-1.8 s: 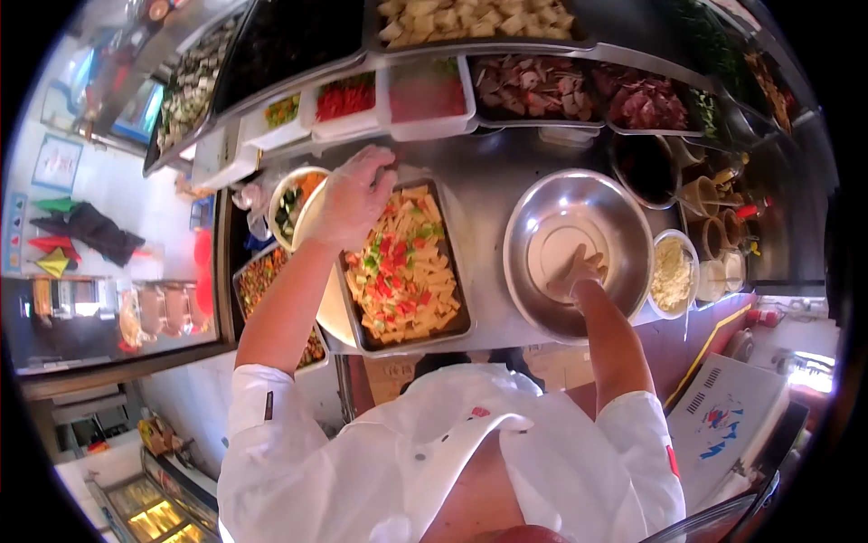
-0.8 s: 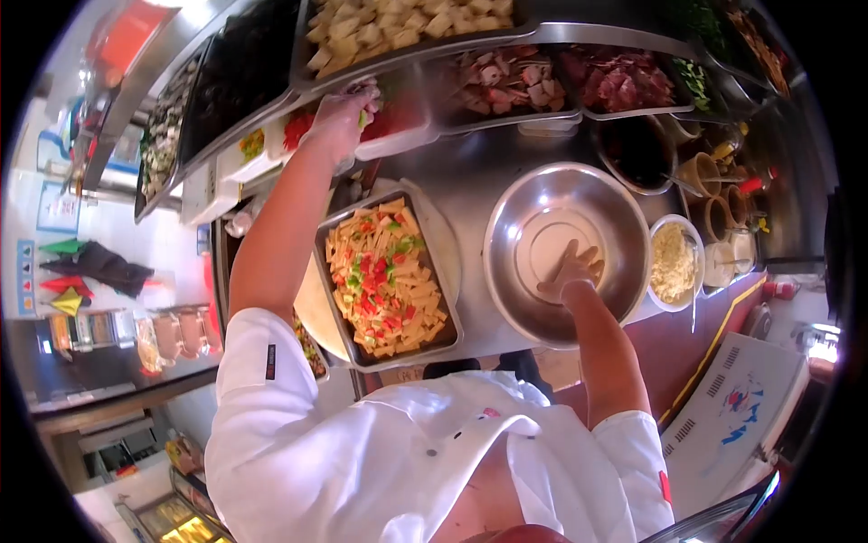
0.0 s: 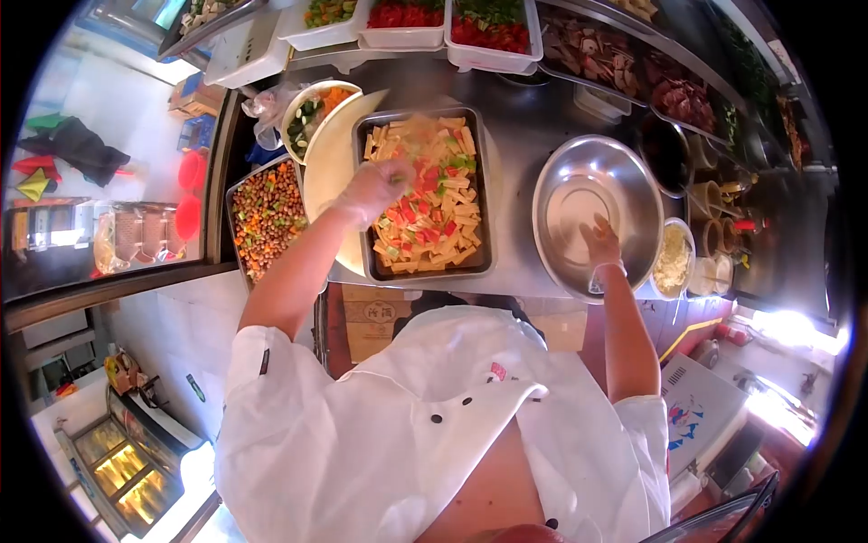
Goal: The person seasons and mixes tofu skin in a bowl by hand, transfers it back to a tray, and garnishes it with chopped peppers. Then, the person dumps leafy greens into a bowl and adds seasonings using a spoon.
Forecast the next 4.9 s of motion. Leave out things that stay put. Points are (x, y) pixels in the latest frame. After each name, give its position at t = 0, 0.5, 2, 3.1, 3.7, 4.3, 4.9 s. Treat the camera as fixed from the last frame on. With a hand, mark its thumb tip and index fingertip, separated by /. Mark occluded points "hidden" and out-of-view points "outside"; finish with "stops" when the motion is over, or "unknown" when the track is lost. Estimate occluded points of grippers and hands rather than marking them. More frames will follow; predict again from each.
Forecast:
metal tray of tofu skin with peppers: (423, 194) (423, 194) (423, 194) (606, 248) (724, 130) (693, 22) (693, 22)
handful of chopped peppers: (397, 178) (401, 210) hidden hidden hidden hidden hidden
left hand: (407, 184)/(411, 178) (405, 218)/(407, 210) (379, 275)/(367, 283) (537, 362)/(542, 342) (697, 173)/(692, 163) (687, 40)/(680, 45) (775, 142)/(765, 140)
right hand: (583, 228)/(596, 216) (568, 239)/(578, 229) (580, 246)/(587, 238) (626, 236)/(620, 231) (620, 245)/(618, 245) (642, 240)/(637, 242) (664, 236)/(651, 225)

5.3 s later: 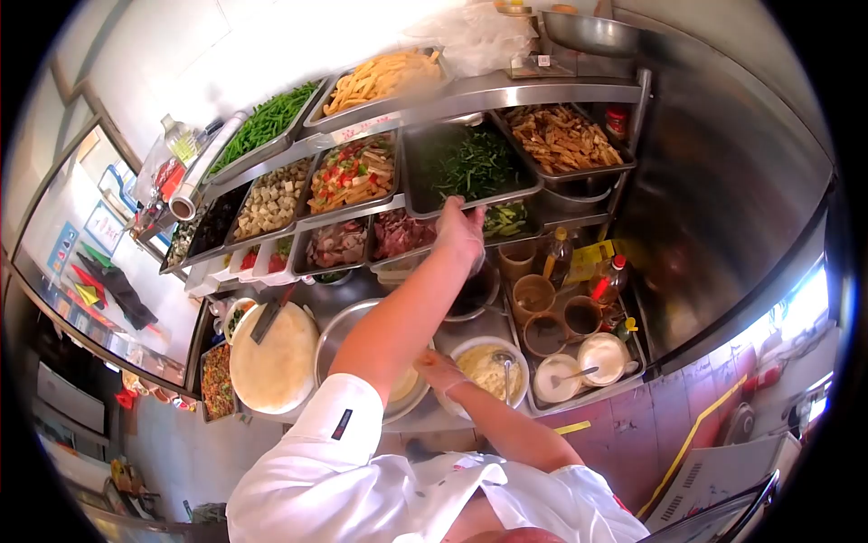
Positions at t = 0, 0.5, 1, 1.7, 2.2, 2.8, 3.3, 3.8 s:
dark metal tray for greens: (469, 164) (471, 168) (464, 153) (461, 160) (407, 258) (262, 384) (309, 351) (330, 327)
chopped leafy greens: (476, 164) (472, 168) (472, 153) (461, 155) (423, 242) (283, 374) (327, 357) (380, 367)
left hand: (459, 196)/(461, 198) (459, 205)/(463, 208) (447, 183)/(449, 184) (439, 180)/(443, 187) (347, 307)/(355, 307) (215, 402)/(220, 402) (274, 332)/(272, 325) (314, 306)/(311, 290)
right hand: (411, 361)/(416, 356) (385, 360)/(388, 344) (375, 367)/(379, 363) (366, 368)/(375, 368) (362, 377)/(366, 376) (396, 349)/(391, 357) (405, 354)/(395, 364) (406, 353)/(401, 362)

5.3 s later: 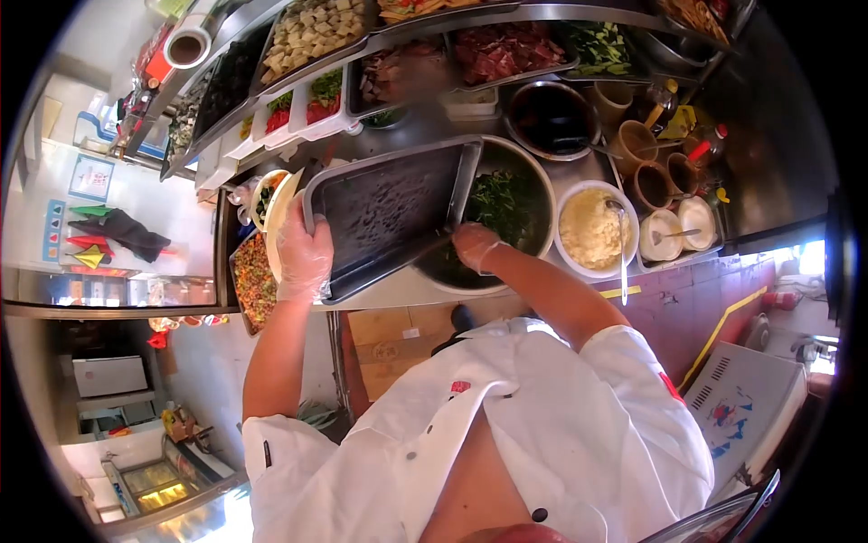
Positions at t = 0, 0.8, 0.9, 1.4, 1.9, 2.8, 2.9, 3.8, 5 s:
dark metal tray for greens: (389, 217) (321, 245) stops
small metal seasoning spoon: (675, 235) (675, 235) (675, 235) (675, 235) (675, 235) (676, 241) (680, 242) (680, 238) (494, 184)
left hand: (316, 215)/(306, 192) (304, 295)/(316, 296) (305, 291)/(317, 292) (425, 263)/(425, 261) (426, 259)/(430, 260) (425, 244)/(410, 251) (425, 243)/(410, 249) (430, 246)/(420, 251) (390, 285)/(387, 282)
right hand: (465, 245)/(463, 244) (480, 222)/(489, 214) (497, 201)/(500, 201) (649, 196)/(651, 192) (698, 241)/(706, 244) (698, 241)/(694, 244) (702, 243)/(698, 246) (707, 242)/(702, 245) (525, 179)/(523, 181)

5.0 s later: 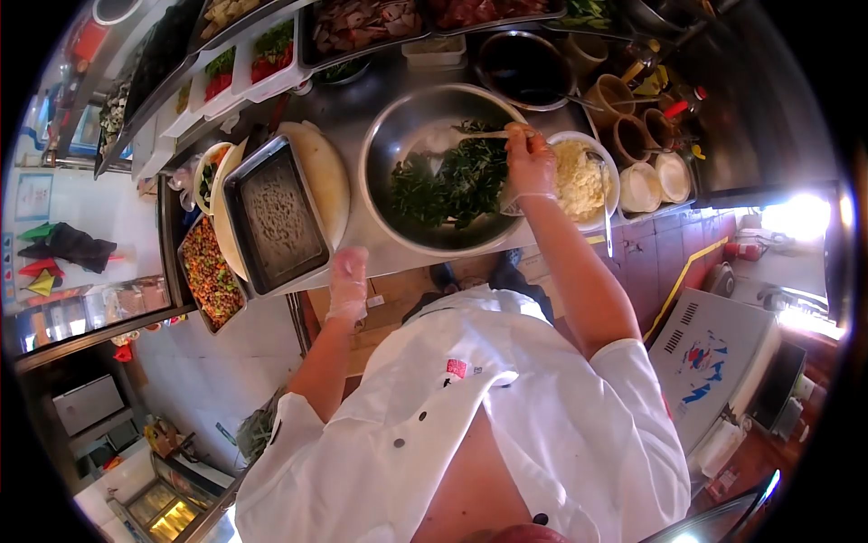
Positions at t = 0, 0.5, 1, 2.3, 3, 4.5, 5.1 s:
small metal seasoning spoon: (477, 134) (589, 146) (675, 196) (514, 115) (445, 162) (697, 194) (713, 197)
left hand: (363, 257)/(359, 253) (375, 331)/(371, 332) (441, 303)/(438, 311) (382, 329)/(380, 332) (380, 320)/(376, 322) (485, 329)/(472, 330) (465, 329)/(455, 329)
right hand: (516, 129)/(511, 131) (611, 159)/(606, 154) (682, 202)/(678, 201) (555, 117)/(554, 120) (487, 156)/(484, 156) (702, 199)/(697, 199) (722, 204)/(717, 204)

